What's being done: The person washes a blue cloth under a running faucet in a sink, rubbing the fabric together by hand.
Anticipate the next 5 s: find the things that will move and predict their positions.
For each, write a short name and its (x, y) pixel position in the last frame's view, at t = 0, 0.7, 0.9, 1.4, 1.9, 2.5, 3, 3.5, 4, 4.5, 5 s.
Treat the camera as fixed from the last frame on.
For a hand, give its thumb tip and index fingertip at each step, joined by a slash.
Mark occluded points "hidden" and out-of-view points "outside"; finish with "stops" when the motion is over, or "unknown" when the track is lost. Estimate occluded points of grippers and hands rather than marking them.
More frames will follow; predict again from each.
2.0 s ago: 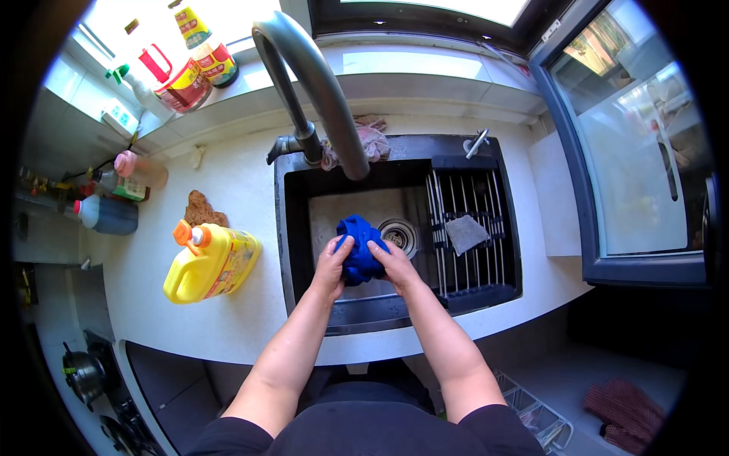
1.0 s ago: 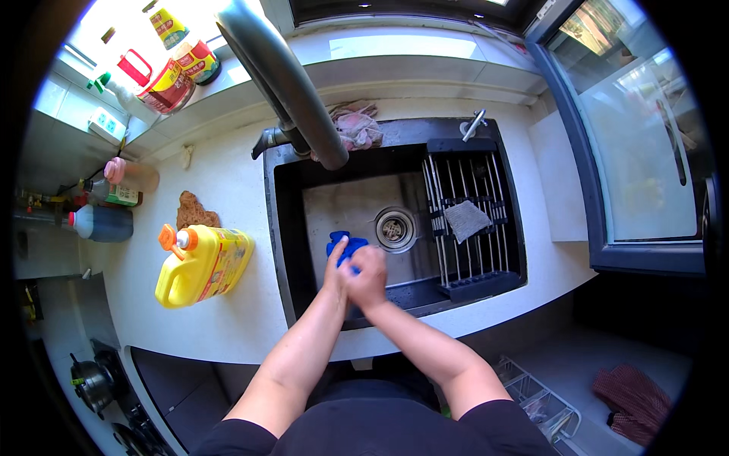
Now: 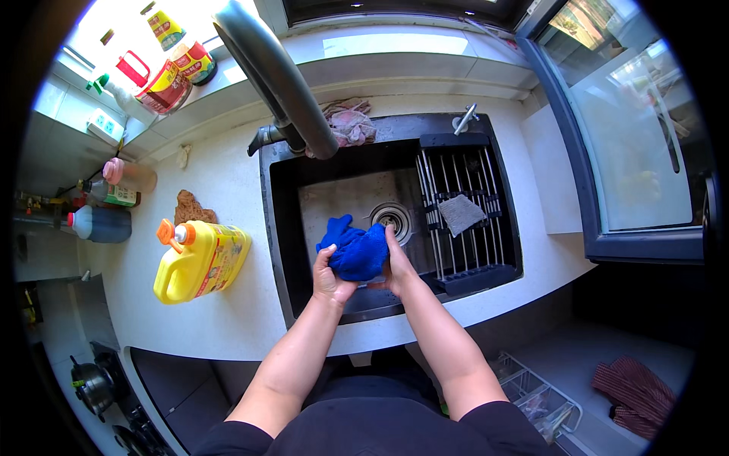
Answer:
blue cloth: (357, 251) (353, 244) (351, 253) (348, 252) (366, 263) (362, 247) (366, 252) (346, 252) (358, 258) (345, 252) (360, 255)
left hand: (334, 245)/(350, 232) (333, 231)/(354, 227) (330, 237)/(355, 235) (341, 245)/(354, 250) (348, 245)/(359, 246) (326, 242)/(351, 248) (339, 233)/(353, 231) (335, 245)/(348, 247) (344, 244)/(352, 244) (338, 250)/(342, 251) (361, 265)/(356, 254)
right hand: (383, 227)/(368, 245) (370, 258)/(372, 245) (362, 241)/(372, 248) (340, 265)/(351, 272) (376, 238)/(379, 245) (376, 267)/(371, 252) (395, 243)/(388, 232) (337, 274)/(348, 272) (365, 240)/(374, 245) (332, 276)/(347, 279) (356, 251)/(354, 235)

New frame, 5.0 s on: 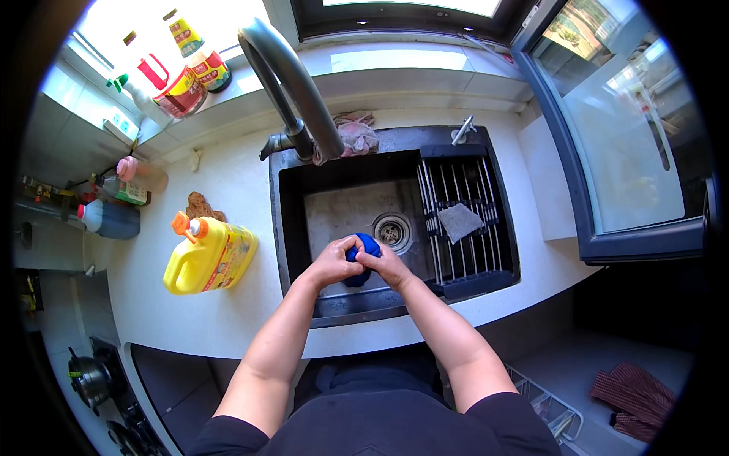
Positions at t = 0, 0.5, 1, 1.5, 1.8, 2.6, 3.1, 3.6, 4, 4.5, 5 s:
blue cloth: (361, 258) (343, 275) (358, 263) (348, 256) (360, 267) (344, 260) (344, 262) (353, 266) (355, 270) (366, 261) (353, 259)
left hand: (362, 267)/(358, 257) (326, 245)/(351, 251) (351, 250)/(358, 248) (343, 247)/(352, 248) (358, 254)/(356, 251) (320, 249)/(354, 252) (335, 249)/(357, 254) (352, 254)/(360, 256) (348, 250)/(357, 254) (358, 251)/(362, 245) (346, 237)/(373, 248)
right hand: (358, 254)/(356, 240) (336, 270)/(332, 262) (365, 247)/(371, 253) (346, 266)/(355, 267) (374, 241)/(379, 250) (323, 284)/(333, 274) (321, 305)/(339, 302) (358, 250)/(366, 257) (359, 248)/(364, 255) (382, 242)/(378, 246) (344, 297)/(346, 291)

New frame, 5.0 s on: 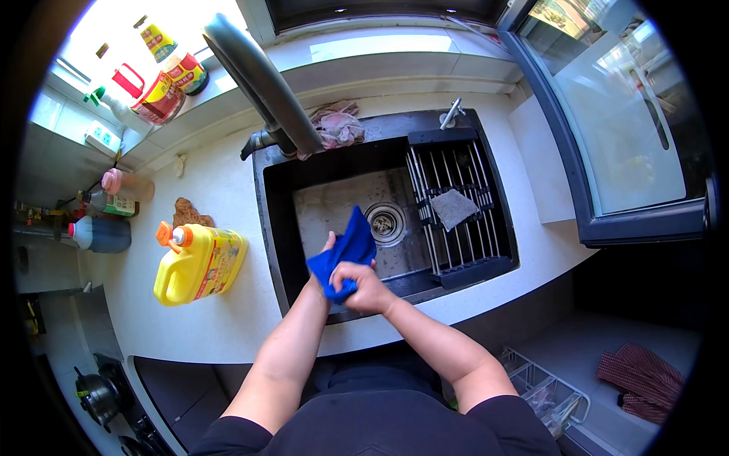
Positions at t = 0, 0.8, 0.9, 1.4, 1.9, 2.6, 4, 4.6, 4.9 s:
left hand: (337, 232)/(366, 241) (331, 236)/(350, 244) (334, 244)/(348, 247) (350, 243)/(354, 245) (318, 246)/(335, 253) (340, 237)/(350, 238) (330, 239)/(338, 233) (334, 242)/(346, 236) (333, 250)/(345, 243)
right hand: (339, 294)/(340, 288) (334, 274)/(343, 277) (347, 253)/(354, 260) (364, 236)/(371, 238) (365, 266)/(357, 244) (354, 246)/(360, 248) (364, 248)/(366, 248) (364, 256)/(355, 238) (339, 255)/(349, 248)

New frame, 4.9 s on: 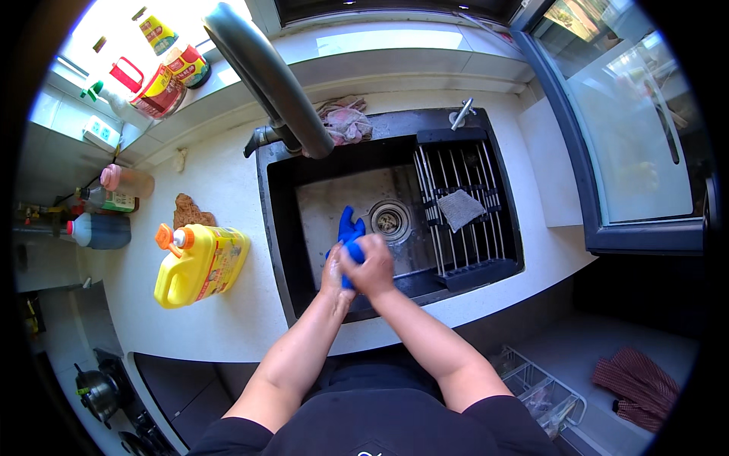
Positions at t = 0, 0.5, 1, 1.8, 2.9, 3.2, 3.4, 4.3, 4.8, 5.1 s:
left hand: (337, 250)/(348, 242) (332, 239)/(354, 240) (331, 239)/(355, 248) (353, 249)/(346, 242) (339, 242)/(350, 238) (340, 241)/(347, 245) (349, 242)/(354, 238) (342, 234)/(356, 233) (346, 243)/(352, 243) (349, 241)/(358, 242)
right hand: (343, 256)/(354, 249) (346, 246)/(360, 245) (340, 268)/(350, 266) (369, 225)/(365, 225) (342, 257)/(347, 258) (330, 273)/(336, 270) (368, 228)/(372, 236) (359, 250)/(361, 236) (352, 254)/(355, 259) (363, 242)/(368, 247)

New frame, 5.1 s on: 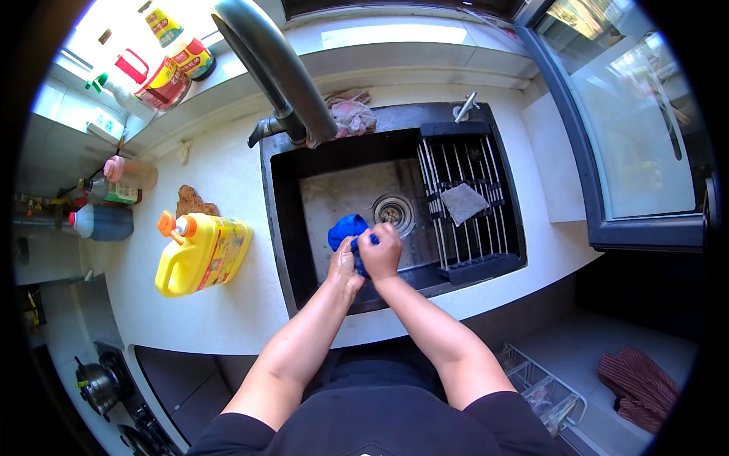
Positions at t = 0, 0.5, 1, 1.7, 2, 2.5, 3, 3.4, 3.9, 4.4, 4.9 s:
blue cloth: (350, 238) (345, 243) (355, 243) (366, 254) (353, 255) (343, 254) (354, 253) (355, 255) (354, 247) (355, 227) (352, 224)
left hand: (351, 233)/(360, 234) (349, 238)/(353, 241) (342, 229)/(353, 225) (352, 251)/(366, 243) (325, 229)/(358, 238) (339, 225)/(348, 235) (339, 226)/(352, 231) (339, 225)/(352, 234) (336, 222)/(344, 228) (323, 208)/(322, 209) (314, 190)/(316, 189)
right hand: (365, 234)/(369, 239) (348, 249)/(353, 251) (382, 240)/(379, 233) (383, 229)/(383, 217) (351, 244)/(361, 224) (340, 256)/(348, 255) (354, 232)/(359, 235) (359, 231)/(364, 236) (369, 229)/(373, 224) (382, 217)/(381, 215) (360, 232)/(366, 233)

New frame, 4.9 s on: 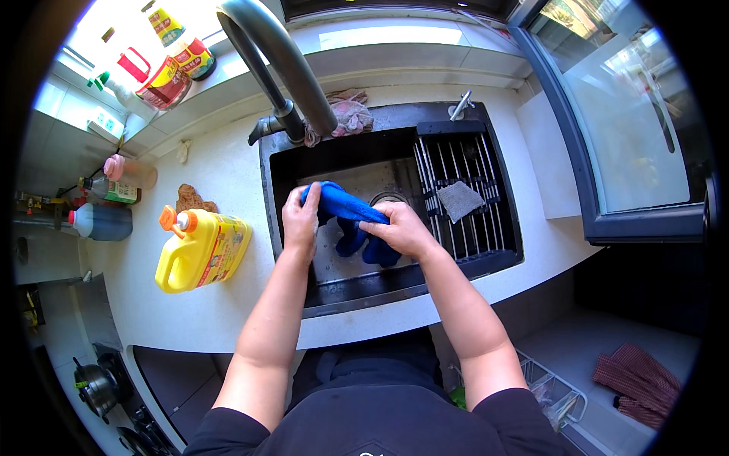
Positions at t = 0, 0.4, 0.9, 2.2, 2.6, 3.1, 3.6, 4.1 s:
blue cloth: (353, 220) (350, 258) (362, 245) (363, 235) (349, 254) (344, 229) (356, 244) (350, 231)
left hand: (316, 186)/(318, 186) (339, 223)/(364, 234) (345, 220)/(367, 227) (331, 213)/(354, 212) (334, 216)/(364, 233) (332, 223)/(350, 232) (347, 230)/(360, 231) (348, 228)/(358, 232)
right hand: (361, 227)/(367, 229) (360, 261)/(356, 266) (366, 226)/(373, 236) (380, 238)/(378, 223) (356, 290)/(345, 293) (341, 253)/(346, 250) (362, 230)/(368, 237) (351, 242)/(356, 246)

